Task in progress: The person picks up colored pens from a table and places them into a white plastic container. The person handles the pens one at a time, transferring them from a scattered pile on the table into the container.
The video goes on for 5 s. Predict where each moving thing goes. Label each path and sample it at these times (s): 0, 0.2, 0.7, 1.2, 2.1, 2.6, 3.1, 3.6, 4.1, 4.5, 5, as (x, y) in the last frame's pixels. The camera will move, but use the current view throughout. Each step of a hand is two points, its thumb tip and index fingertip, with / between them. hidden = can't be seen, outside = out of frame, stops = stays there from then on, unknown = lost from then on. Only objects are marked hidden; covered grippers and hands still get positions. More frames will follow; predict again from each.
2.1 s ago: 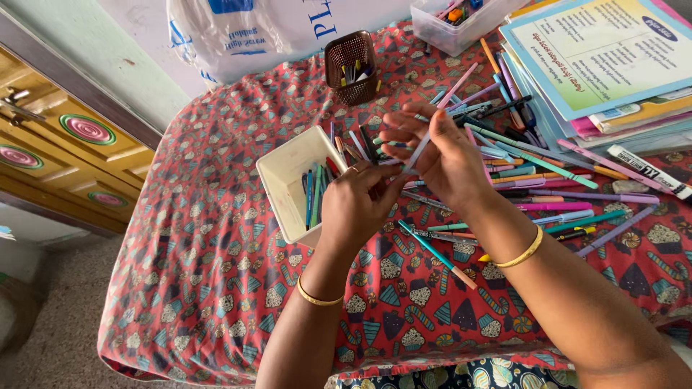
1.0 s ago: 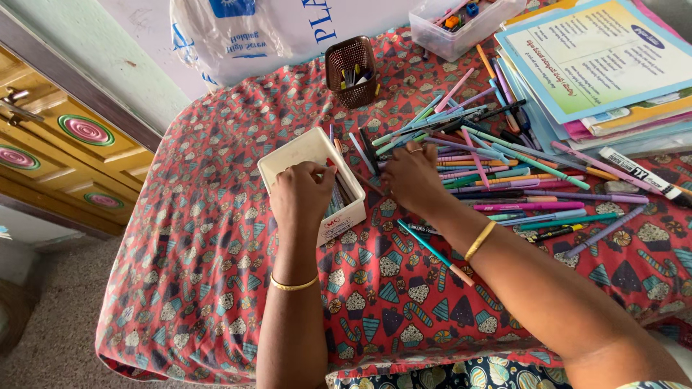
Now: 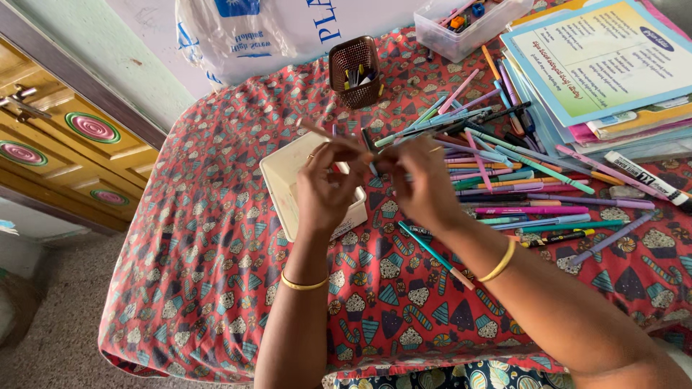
brownish peach pen: (333, 137) (302, 136) hidden hidden hidden hidden hidden hidden hidden hidden hidden
black pen: (369, 146) (369, 146) (369, 146) (364, 159) hidden hidden hidden hidden hidden hidden hidden
whitish gray pen: hidden hidden hidden hidden (436, 209) (405, 210) (374, 120) (319, 190) hidden hidden hidden
dark navy pen: hidden hidden hidden hidden hidden hidden (449, 202) (449, 202) (418, 190) (395, 181) (369, 171)
left hand: (364, 157)/(359, 145) (328, 151)/(329, 152) (329, 188)/(310, 187) (309, 161)/(304, 159) (324, 187)/(300, 169) (326, 175)/(308, 163) (364, 169)/(359, 160) (332, 196)/(301, 168) (328, 180)/(305, 166) (323, 166)/(311, 157) (367, 169)/(363, 155)
right hand: (390, 163)/(384, 159) (373, 182)/(373, 168) (381, 169)/(394, 167) (369, 147)/(373, 147) (420, 204)/(418, 192) (416, 214)/(416, 204) (382, 145)/(378, 141) (425, 197)/(425, 183) (429, 208)/(428, 196) (421, 185)/(417, 184) (378, 136)/(378, 128)

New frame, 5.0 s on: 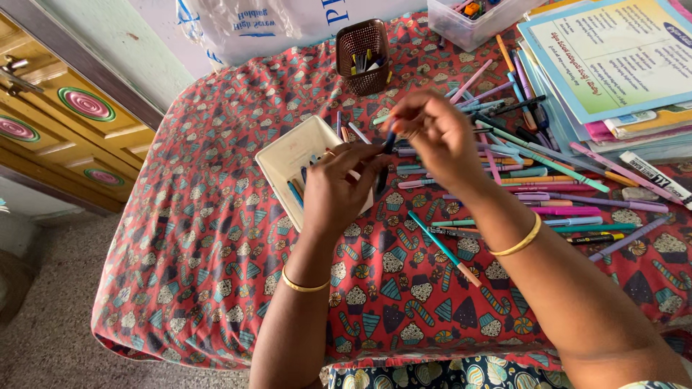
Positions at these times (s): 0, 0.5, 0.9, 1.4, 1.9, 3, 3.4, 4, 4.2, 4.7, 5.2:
dark navy pen: (386, 160) (395, 197) (388, 180) (362, 158) (326, 180) hidden hidden hidden hidden hidden hidden
pen with light pink cap: (416, 183) (416, 183) (416, 183) (416, 183) (416, 183) (416, 183) (406, 191) (387, 127) (370, 131) (299, 188) hidden
pale blue pen with purple cap: hidden hidden hidden hidden hidden (411, 193) (411, 193) (411, 193) (411, 193) (412, 191) (415, 151)
left hand: (383, 158)/(379, 143) (376, 160)/(371, 151) (356, 149)/(353, 143) (369, 166)/(364, 146) (341, 185)/(317, 166) (331, 169)/(311, 152) (336, 179)/(317, 163) (351, 158)/(346, 139) (377, 175)/(370, 162) (319, 185)/(301, 195) (379, 162)/(376, 157)
right hand: (397, 123)/(398, 115) (387, 154)/(395, 138) (382, 183)/(395, 177) (372, 149)/(378, 141) (438, 204)/(424, 182) (412, 167)/(417, 139) (418, 199)/(415, 180) (399, 141)/(395, 135) (390, 129)/(382, 129) (425, 200)/(417, 184) (412, 138)/(407, 133)

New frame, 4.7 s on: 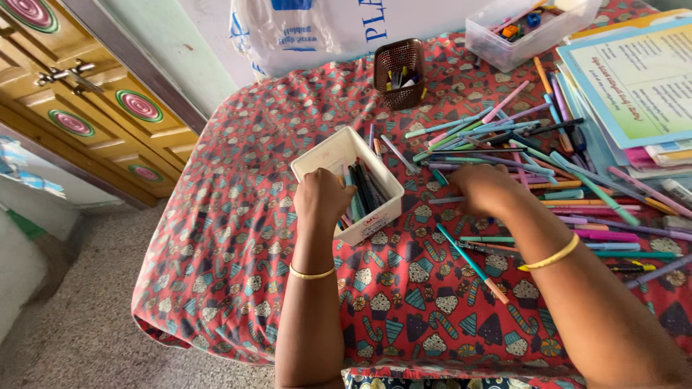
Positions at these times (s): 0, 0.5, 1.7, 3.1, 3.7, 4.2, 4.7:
pale blue pen with purple cap: (448, 200) (459, 160) (431, 254) hidden hidden hidden hidden
teal pen with peach cap: (472, 264) (472, 264) (472, 264) (471, 269) (368, 150) (377, 188) hidden
dark gray printed pen: (478, 249) (478, 249) (478, 249) hidden hidden (493, 190) (354, 152)
mint green pen: (487, 240) (487, 240) (487, 240) (487, 240) (487, 240) (487, 240) (479, 227)
left hand: (356, 186)/(338, 194) (423, 168)/(419, 163) (434, 250)/(431, 237) (455, 231)/(472, 223) (379, 180)/(371, 163) (370, 195)/(369, 187) (352, 146)/(353, 148)
right hand: (459, 211)/(451, 193) (454, 148)/(449, 142) (494, 122)/(483, 121) (469, 175)/(477, 167) (507, 242)/(515, 215) (508, 213)/(508, 192) (429, 181)/(431, 157)

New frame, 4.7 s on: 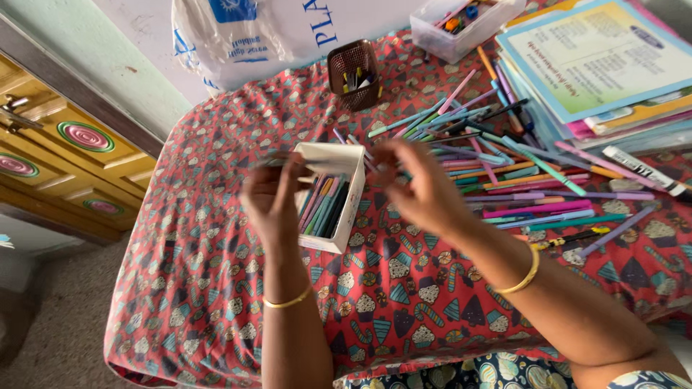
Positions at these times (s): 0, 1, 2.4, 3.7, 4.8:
mint green pen: (445, 211) (420, 190) (321, 182) hidden hidden
gray pen with coral cap: hidden hidden (433, 198) (335, 201) hidden
coral orange pen: (462, 229) (462, 229) (462, 229) (450, 229) (352, 198)
left hand: (297, 159)/(299, 160) (348, 174)/(344, 166) (319, 206)/(313, 205) (341, 193)/(334, 187) (353, 204)/(347, 193)
right hand: (381, 181)/(378, 157) (435, 194)/(431, 191) (454, 150)/(456, 143) (451, 240)/(458, 224) (439, 195)/(443, 179)

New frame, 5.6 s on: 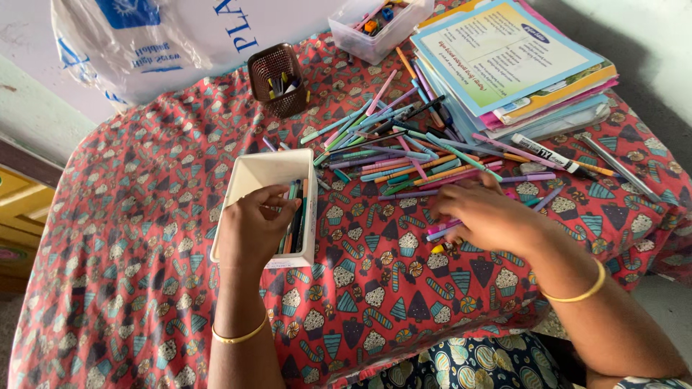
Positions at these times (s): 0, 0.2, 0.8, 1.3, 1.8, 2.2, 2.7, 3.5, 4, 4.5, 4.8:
magenta pen: (446, 226) (439, 230) (402, 200) (338, 176) (294, 215) stops
light orange pen: hidden hidden hidden hidden (373, 178) (374, 182) (360, 174) (288, 217) (283, 223) stops
pen with bright green cap: hidden hidden hidden hidden hidden hidden (369, 185) (369, 185) (358, 148) (325, 212) (261, 187)
lilac pen with blue cap: hidden hidden hidden hidden hidden hidden hidden hidden (346, 143) (336, 158) (352, 157)
left hand: (296, 202)/(285, 188) (298, 204)/(286, 188) (295, 197)/(287, 182) (332, 209)/(328, 194) (293, 221)/(274, 211) (291, 214)/(276, 197) (328, 209)/(322, 188) (285, 230)/(277, 227) (289, 202)/(277, 185) (333, 212)/(322, 190) (271, 188)/(266, 175)
right hand: (446, 234)/(432, 215) (448, 238)/(438, 222) (424, 204)/(406, 193) (355, 165)/(350, 152) (397, 186)/(392, 174) (394, 183)/(379, 178) (370, 150)/(366, 142) (391, 173)/(391, 145) (384, 151)/(373, 148) (338, 189)/(329, 188) (349, 179)/(341, 182)

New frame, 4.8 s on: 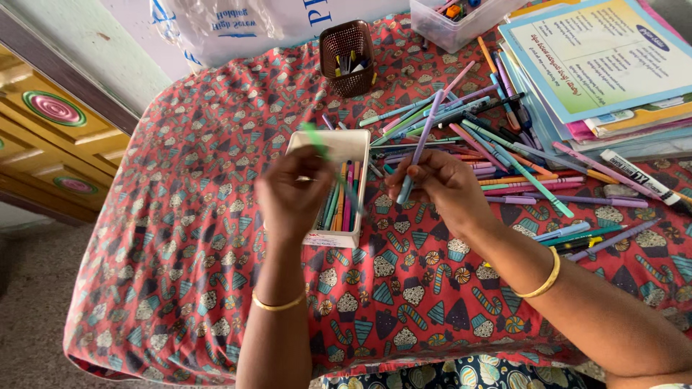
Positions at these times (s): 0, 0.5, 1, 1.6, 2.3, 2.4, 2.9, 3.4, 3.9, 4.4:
pen with bright green cap: (329, 162) (332, 209) (332, 209) (332, 209) hidden hidden hidden hidden hidden hidden
lilac pen with blue cap: (419, 147) (383, 180) (301, 172) hidden hidden hidden hidden hidden hidden hidden
pale pen with blue tip: hidden hidden hidden hidden (358, 164) (341, 158) (312, 183) hidden hidden hidden
dark gray slim pen: hidden hidden hidden hidden hidden hidden (384, 184) (381, 155) (436, 167) (351, 125)
turquoise pen: (537, 184) (537, 184) (537, 184) (537, 184) (537, 184) (537, 184) (529, 186) (560, 184) (560, 184) hidden
black and yellow marker: (508, 262) (508, 262) (508, 262) (508, 262) (508, 262) (508, 262) (508, 262) (508, 262) (518, 238) (518, 163)
dark teal pen: (584, 234) (584, 234) (584, 234) (584, 234) (584, 234) (584, 234) (584, 234) (584, 234) (540, 255) (503, 273)
light blue pen: (561, 231) (561, 231) (561, 231) (561, 231) (561, 231) (561, 231) (561, 231) (561, 231) (535, 235) (534, 185)
left hand: (334, 166)/(331, 152) (344, 174)/(335, 157) (294, 155)/(293, 159) (332, 175)/(321, 160) (361, 175)/(370, 169) (336, 165)/(347, 163) (327, 178)/(312, 181) (402, 194)/(396, 167) (420, 197)/(419, 174) (354, 177)/(348, 158)
right hand: (412, 169)/(403, 172) (386, 207)/(381, 206) (420, 172)/(426, 152) (446, 174)/(431, 158) (395, 202)/(386, 192) (400, 196)/(391, 178) (475, 150)/(479, 141) (574, 187)/(582, 173) (540, 246)/(544, 231) (519, 200)/(526, 191)

